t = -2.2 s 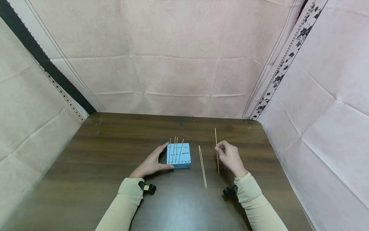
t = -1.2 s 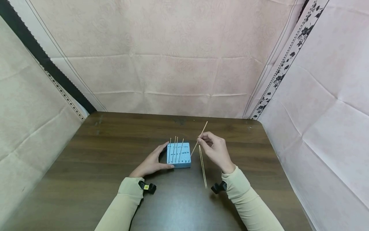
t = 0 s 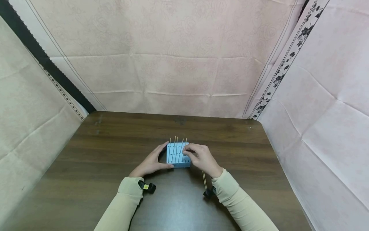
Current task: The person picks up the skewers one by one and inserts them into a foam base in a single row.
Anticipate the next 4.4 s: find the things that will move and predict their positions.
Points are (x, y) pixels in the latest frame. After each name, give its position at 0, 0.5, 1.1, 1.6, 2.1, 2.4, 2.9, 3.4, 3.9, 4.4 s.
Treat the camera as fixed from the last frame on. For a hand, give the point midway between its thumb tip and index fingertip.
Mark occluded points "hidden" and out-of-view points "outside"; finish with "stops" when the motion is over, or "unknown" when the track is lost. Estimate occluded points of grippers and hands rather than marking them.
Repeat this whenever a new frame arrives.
thin wooden skewer: (204, 172) (204, 172) (204, 172) (204, 172) (204, 172) (203, 167) (204, 166) (218, 160) (225, 158) (223, 155)
right hand: (182, 153) (182, 153) (184, 154) (196, 154) (204, 159) (203, 161) (203, 161) (214, 155) (221, 156) (220, 152)

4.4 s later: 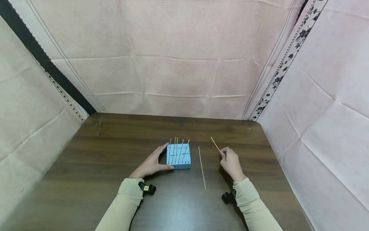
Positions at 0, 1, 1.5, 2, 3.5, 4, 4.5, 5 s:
thin wooden skewer: (223, 155) (210, 146) (200, 144) (194, 144) (192, 146) (187, 152) stops
right hand: (220, 153) (208, 145) (198, 145) (192, 146) (190, 148) (185, 154) (184, 154) (190, 155)

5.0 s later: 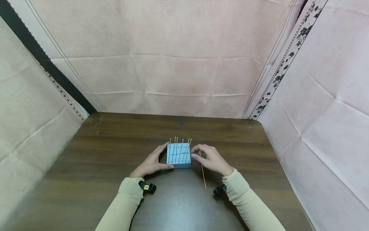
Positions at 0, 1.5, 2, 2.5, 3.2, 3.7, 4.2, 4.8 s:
thin wooden skewer: (202, 167) (208, 164) (213, 162) (215, 158) (212, 156) (209, 153) (205, 147) (200, 142)
right hand: (190, 154) (202, 157) (206, 156) (208, 154) (206, 152) (205, 148) (203, 143) (199, 141)

